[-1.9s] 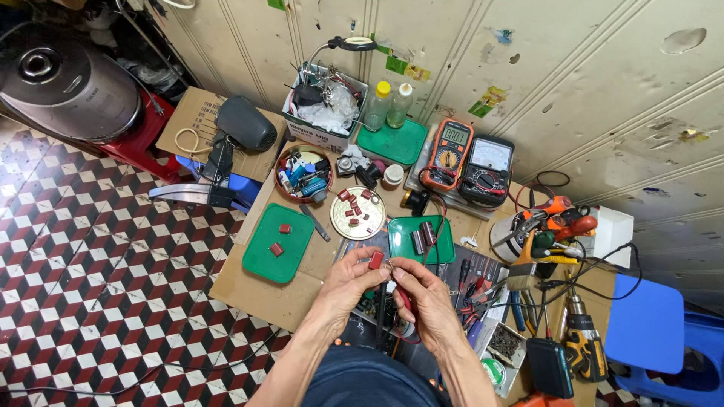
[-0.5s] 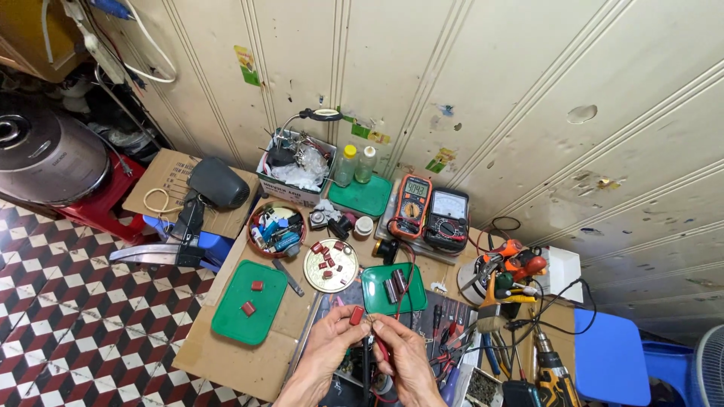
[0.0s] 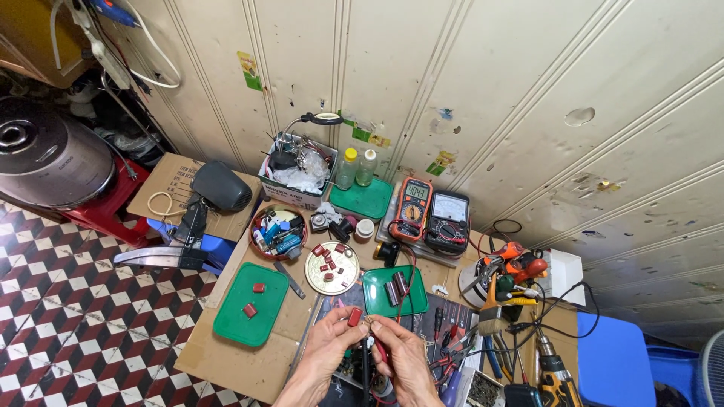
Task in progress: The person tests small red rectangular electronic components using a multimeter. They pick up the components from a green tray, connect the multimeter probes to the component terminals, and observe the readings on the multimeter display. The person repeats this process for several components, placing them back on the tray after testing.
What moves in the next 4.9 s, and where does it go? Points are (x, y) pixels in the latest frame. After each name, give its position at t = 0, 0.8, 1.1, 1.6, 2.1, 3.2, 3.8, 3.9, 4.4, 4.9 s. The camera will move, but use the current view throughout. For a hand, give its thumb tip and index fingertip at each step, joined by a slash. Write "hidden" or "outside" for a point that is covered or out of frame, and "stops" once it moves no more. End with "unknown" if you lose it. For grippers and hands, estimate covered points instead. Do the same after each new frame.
dark red film capacitor: (354, 317) (356, 315) (356, 316) (357, 317) (357, 317) (359, 316) (341, 305) (343, 306) (356, 310) (370, 315)
red multimeter probe: (380, 349) (382, 349) (382, 350) (383, 352) (383, 352) (384, 350) (386, 356) (390, 355) (399, 332) (409, 332)
black multimeter probe: (365, 361) (367, 360) (367, 360) (368, 361) (369, 362) (370, 361) (390, 342) (395, 341) (401, 329) (407, 332)
left hand: (364, 328)/(361, 314) (366, 325)/(362, 312) (366, 326)/(363, 312) (368, 327)/(364, 314) (367, 328)/(362, 314) (369, 327)/(364, 313) (345, 310)/(350, 303) (356, 320)/(362, 311) (366, 333)/(377, 306) (361, 323)/(370, 310)
right hand: (376, 324)/(368, 319) (378, 323)/(368, 319) (379, 324)/(369, 319) (379, 324)/(369, 321) (380, 324)/(370, 320) (380, 325)/(371, 321) (369, 342)/(367, 354) (381, 331)/(372, 347) (380, 325)/(377, 338) (385, 325)/(376, 331)

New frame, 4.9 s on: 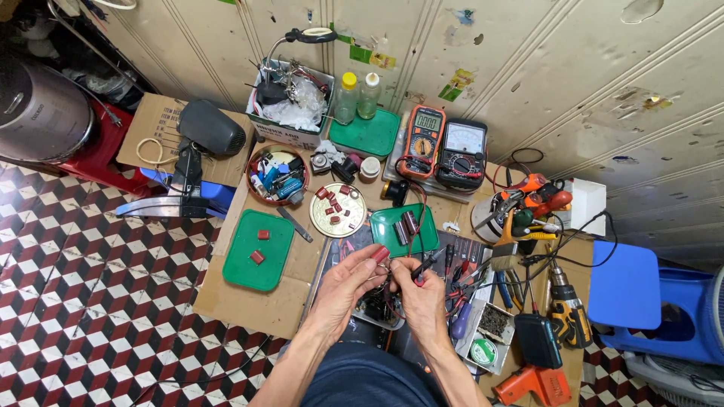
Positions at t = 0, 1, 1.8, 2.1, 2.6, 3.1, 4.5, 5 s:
dark red film capacitor: (380, 254) (378, 257) (365, 247) (361, 244) (363, 245) (362, 250) (376, 256) (386, 252)
red multimeter probe: (422, 269) (417, 270) (381, 294) (373, 293) (376, 293) (399, 267) (397, 281) (404, 279)
black multimeter probe: (420, 269) (415, 270) (375, 289) (366, 287) (366, 288) (362, 298) (366, 299) (351, 293)
left hand: (372, 263)/(380, 249) (368, 261)/(377, 248) (353, 251)/(359, 240) (355, 252)/(358, 242) (368, 258)/(361, 243) (365, 261)/(363, 249) (367, 268)/(364, 253) (358, 263)/(372, 263)
right hand: (397, 264)/(387, 269) (391, 269)/(384, 274) (366, 296)/(373, 294) (356, 294)/(356, 303) (357, 291)/(358, 302) (403, 257)/(393, 243) (382, 268)/(379, 273) (391, 264)/(388, 267)

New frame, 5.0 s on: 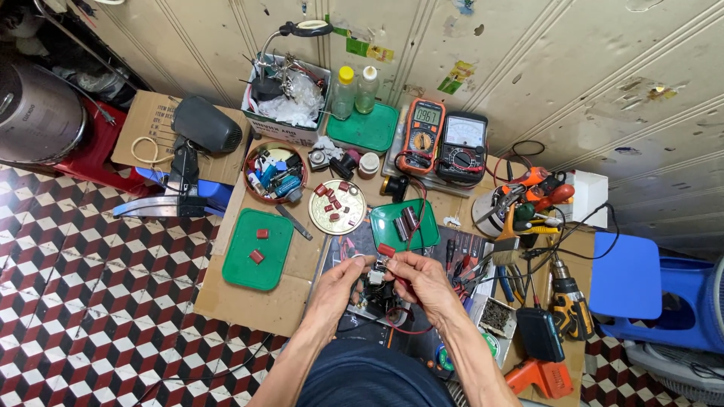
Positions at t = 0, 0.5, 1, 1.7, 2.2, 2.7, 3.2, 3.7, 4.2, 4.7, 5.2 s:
dark red film capacitor: (386, 250) (384, 254) (382, 253) (378, 255) (378, 255) (377, 255) (377, 257) (381, 257) (375, 259) (372, 224) (369, 192)
red multimeter probe: (405, 277) (408, 279) hidden hidden hidden hidden hidden hidden hidden hidden (386, 297)
black multimeter probe: (352, 292) (355, 292) hidden hidden hidden hidden hidden hidden hidden (340, 288) (382, 284)
left hand: (358, 262)/(372, 261) (373, 270)/(378, 266) (372, 270)/(376, 265) (369, 270)/(372, 265) (368, 271)/(372, 265) (367, 271)/(372, 265) (368, 273)/(372, 268) (372, 271)/(376, 269) (367, 276)/(372, 272) (336, 265)/(342, 266) (347, 247)/(346, 241)
right hand: (391, 263)/(388, 265) (392, 265)/(388, 269) (392, 264)/(389, 271) (389, 267)/(389, 277) (389, 266)/(388, 276) (389, 266)/(389, 278) (389, 270)/(388, 278) (389, 270)/(390, 281) (383, 267)/(384, 276) (390, 248)/(386, 257) (378, 292)/(371, 291)

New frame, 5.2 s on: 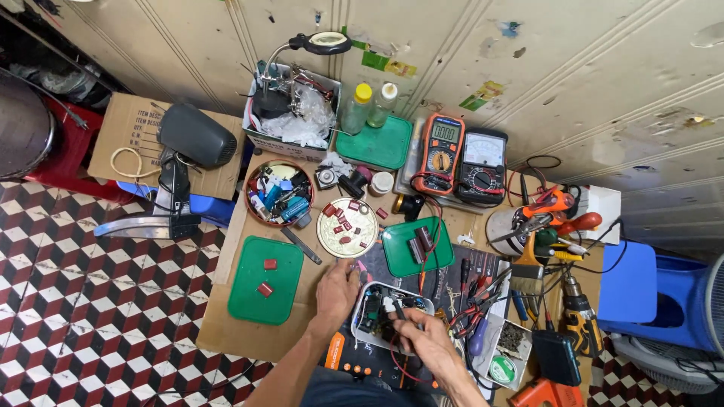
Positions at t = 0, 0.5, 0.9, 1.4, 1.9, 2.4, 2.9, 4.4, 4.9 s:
orange-red film capacitor: (329, 210) (329, 210) (329, 210) (324, 218) (330, 224) (361, 284) (363, 307) (373, 308) (377, 306)
dark red film capacitor: (345, 240) (345, 240) (330, 256) (336, 259) stops
red multimeter probe: (405, 328) (396, 319) (388, 315) (397, 329) (401, 329) (395, 316) (381, 331) (413, 326) (416, 330)
black multimeter probe: (399, 314) (392, 309) (384, 305) (395, 317) (399, 318) (391, 305) (375, 324) (371, 347) (362, 347)
left hand: (356, 270)/(355, 262) (332, 265)/(333, 266) (323, 248)/(319, 237) (319, 234)/(322, 223) (328, 231)/(328, 220) (357, 288)/(357, 263) (360, 308)/(355, 287) (381, 317)/(374, 284) (381, 317)/(379, 288)
right hand: (396, 325)/(388, 321) (389, 317)/(382, 316) (382, 309)/(374, 310) (395, 321)/(386, 323) (399, 325)/(389, 323) (394, 317)/(386, 299) (380, 339)/(373, 344) (403, 313)/(391, 294) (401, 310)/(389, 300)

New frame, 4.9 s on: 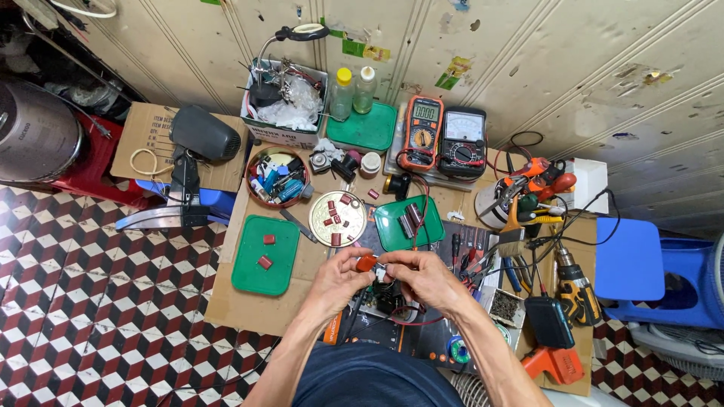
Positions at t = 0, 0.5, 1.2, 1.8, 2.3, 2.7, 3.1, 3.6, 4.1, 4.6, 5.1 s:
left hand: (372, 277)/(371, 253) (369, 269)/(365, 253) (362, 267)/(370, 265) (364, 270)/(369, 268) stops

